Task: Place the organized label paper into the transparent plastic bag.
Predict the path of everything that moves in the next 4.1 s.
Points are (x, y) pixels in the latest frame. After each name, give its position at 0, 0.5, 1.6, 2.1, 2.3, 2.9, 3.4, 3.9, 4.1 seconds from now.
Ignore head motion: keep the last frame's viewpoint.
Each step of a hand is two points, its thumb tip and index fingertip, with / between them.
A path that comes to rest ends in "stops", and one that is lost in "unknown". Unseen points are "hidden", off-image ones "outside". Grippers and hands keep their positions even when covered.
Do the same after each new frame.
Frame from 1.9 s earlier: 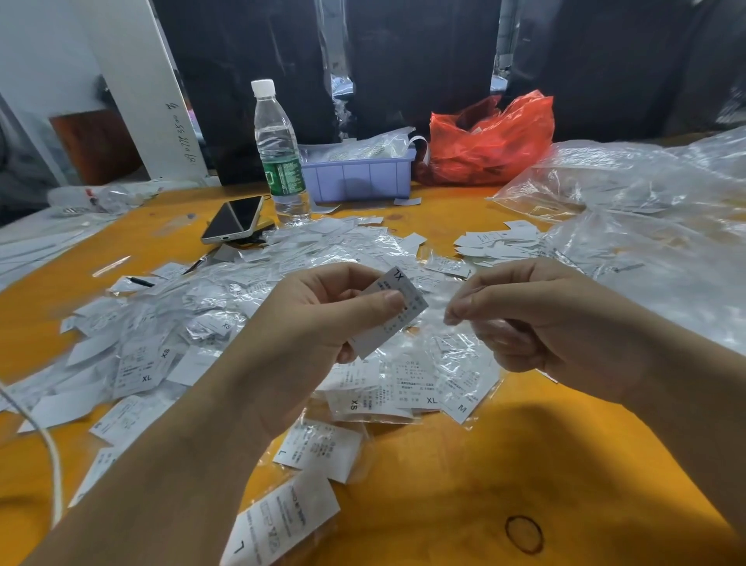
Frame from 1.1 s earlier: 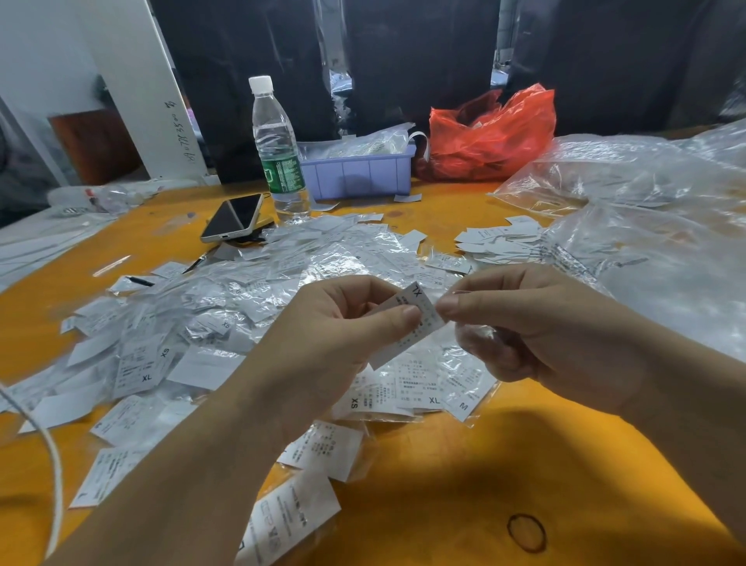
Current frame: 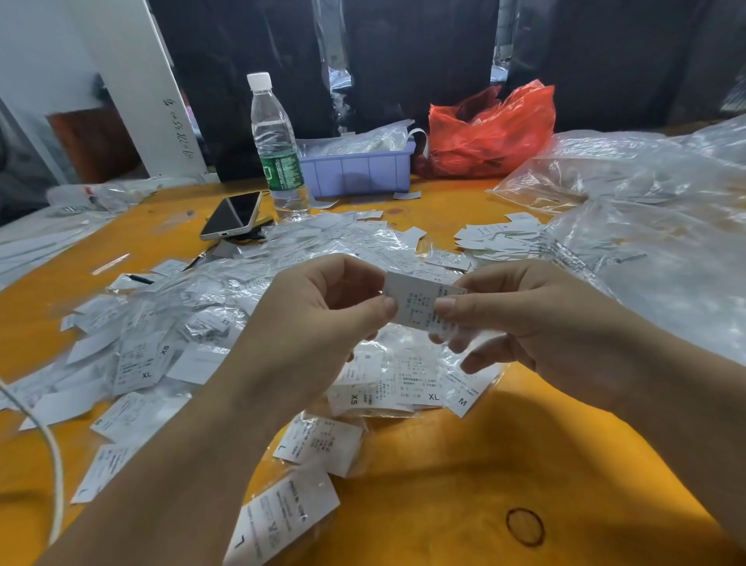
white XL label paper: (422, 305) (417, 304) (434, 287) (456, 266) (456, 265) (453, 278) (443, 283) (449, 290) (445, 294)
small transparent plastic bag: (414, 315) (405, 309) (420, 314) (432, 311) (435, 312) (414, 303) stops
left hand: (395, 300)/(400, 290) (390, 282)/(394, 279) (445, 312)/(425, 291) (438, 312)/(437, 331) (439, 320)/(438, 339) (420, 296)/(424, 315) (412, 300)/(419, 316) (423, 302)/(411, 307) (424, 302)/(414, 301)
right hand: (439, 319)/(423, 327) (431, 349)/(416, 327) (436, 312)/(411, 285) (445, 273)/(428, 263) (445, 274)/(433, 267) (437, 298)/(425, 282) (440, 295)/(425, 293) (453, 292)/(438, 307) (441, 301)/(433, 315)

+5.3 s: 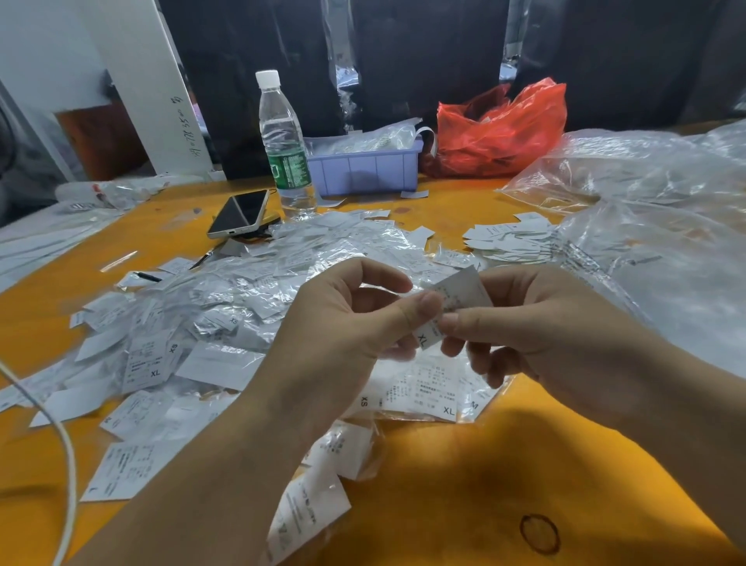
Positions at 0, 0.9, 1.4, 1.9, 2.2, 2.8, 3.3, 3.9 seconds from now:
white XL label paper: (451, 305) (450, 308) (455, 313) (461, 312) (467, 309) (460, 321) (482, 290) (477, 281)
left hand: (441, 307)/(415, 288) (433, 320)/(423, 288) (438, 320)/(425, 287) (422, 313)/(414, 290) (423, 312)/(416, 285) (445, 327)/(436, 293) (415, 319)/(419, 296) (428, 317)/(427, 321)
right hand: (436, 335)/(424, 330) (440, 321)/(429, 335) (438, 333)/(436, 346) (465, 329)/(446, 343) (471, 326)/(468, 347) (439, 357)/(426, 353) (478, 346)/(445, 307) (448, 331)/(441, 315)

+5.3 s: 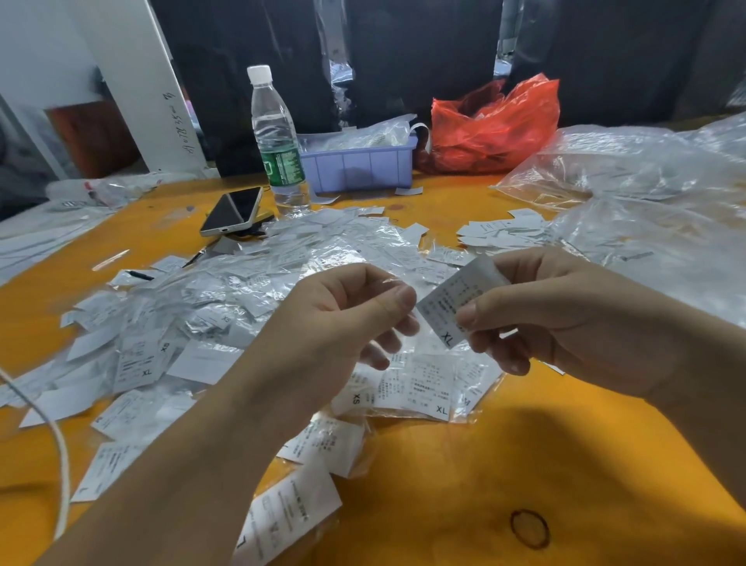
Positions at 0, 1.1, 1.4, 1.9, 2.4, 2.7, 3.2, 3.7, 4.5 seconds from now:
white XL label paper: (460, 300) (459, 284) (467, 270) (470, 277) (467, 282) (472, 275) (467, 280) (455, 284) (466, 257)
small transparent plastic bag: (397, 291) (397, 296) (398, 290) (396, 288) (403, 299) (402, 299) (403, 299) (409, 312) (405, 304)
left hand: (415, 298)/(417, 314) (417, 300)/(421, 317) (413, 300)/(419, 317) (414, 291)/(420, 323) (424, 304)/(424, 331) (424, 314)/(424, 324) (424, 313)/(422, 323) (449, 329)/(430, 330) (417, 314)/(430, 313)
right hand: (461, 329)/(453, 330) (447, 310)/(432, 312) (457, 297)/(442, 297) (458, 304)/(449, 311) (451, 305)/(442, 313) (461, 297)/(448, 303) (455, 304)/(448, 315) (444, 315)/(441, 324) (452, 276)/(435, 270)

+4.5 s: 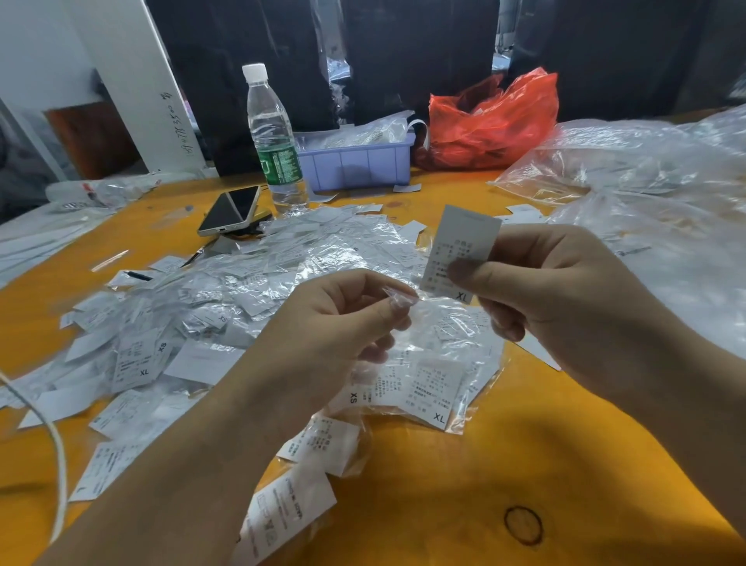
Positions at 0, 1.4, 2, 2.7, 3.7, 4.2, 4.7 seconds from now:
white XL label paper: (459, 253) (453, 267) (457, 266) (455, 264) (447, 279) (447, 267) (447, 274)
small transparent plastic bag: (399, 301) (404, 316) (396, 307) (398, 305) (397, 306) stops
left hand: (410, 311)/(424, 311) (418, 321)/(435, 325) (427, 314)/(420, 323) (439, 319)/(427, 326) (442, 322)/(426, 325) (445, 330)/(428, 322) (439, 331)/(417, 322)
right hand: (445, 273)/(428, 267) (448, 278)/(457, 293) (447, 284)/(430, 278) (442, 290)/(427, 288) (441, 302)/(426, 303) (440, 318)/(411, 307) (444, 321)/(416, 313)

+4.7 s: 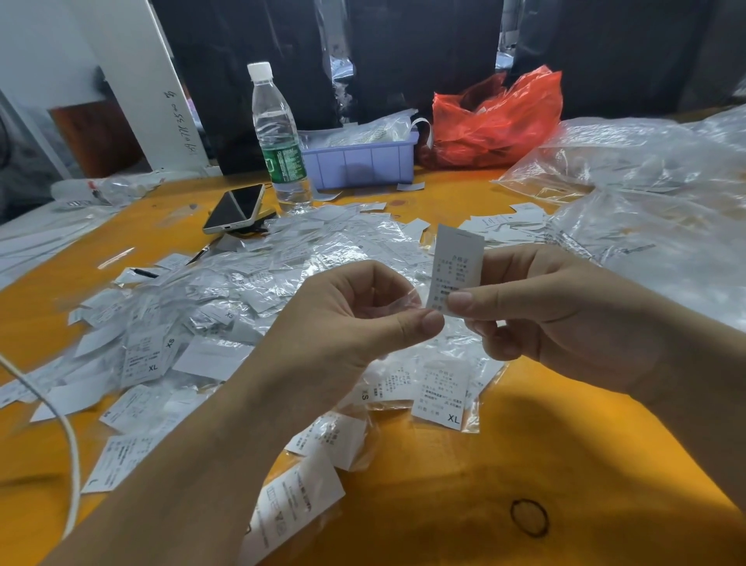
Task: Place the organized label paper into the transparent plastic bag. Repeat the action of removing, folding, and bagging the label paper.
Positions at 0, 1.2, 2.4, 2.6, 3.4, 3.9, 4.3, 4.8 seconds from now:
white XL label paper: (455, 271) (431, 276) (363, 308) hidden hidden hidden hidden hidden
small transparent plastic bag: (402, 306) (421, 289) (365, 308) hidden hidden hidden hidden hidden
white XS label paper: hidden hidden hidden hidden (512, 330) (521, 338) (503, 271) (484, 330)
left hand: (447, 327)/(425, 317) (431, 311)/(432, 311) (391, 306)/(378, 273) (410, 322)/(387, 263) (407, 335)/(418, 293) (452, 355)/(456, 324) (464, 348)/(468, 334) (499, 334)/(499, 348)
right hand: (452, 317)/(424, 309) (460, 274)/(458, 285) (484, 302)/(459, 291) (507, 314)/(492, 312) (520, 318)/(474, 283) (517, 321)/(494, 302) (515, 261)/(509, 266) (514, 371)/(517, 343)

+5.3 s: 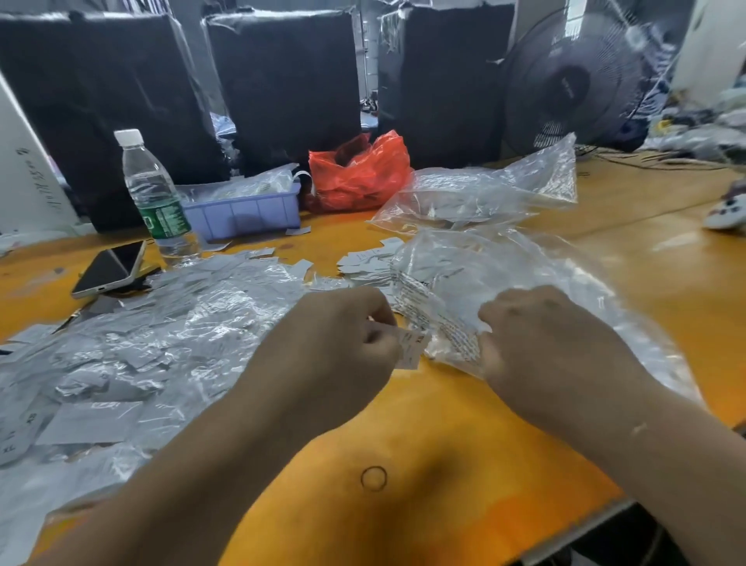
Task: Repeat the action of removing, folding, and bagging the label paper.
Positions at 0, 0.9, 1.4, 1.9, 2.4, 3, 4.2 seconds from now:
white XS label paper: (400, 345) (415, 347) (388, 321) (261, 315) (277, 300) (288, 314) (287, 341)
large clear bag of pouches: (525, 298) (549, 314) (541, 321) (421, 278) stops
small transparent plastic bag: hidden hidden (463, 291) (282, 277) (314, 279) (326, 263) (309, 329)
left hand: (383, 323)/(397, 339) (399, 341)/(416, 349) (376, 311)/(391, 311) (255, 306)/(276, 304) (272, 319)/(286, 308) (293, 315)/(306, 316) (291, 316)/(307, 331)
right hand: (476, 329)/(494, 345) (471, 328)/(463, 332) (458, 298)/(472, 297) (285, 279)/(293, 284) (307, 305)/(304, 293) (313, 288)/(313, 280) (301, 361)/(303, 351)

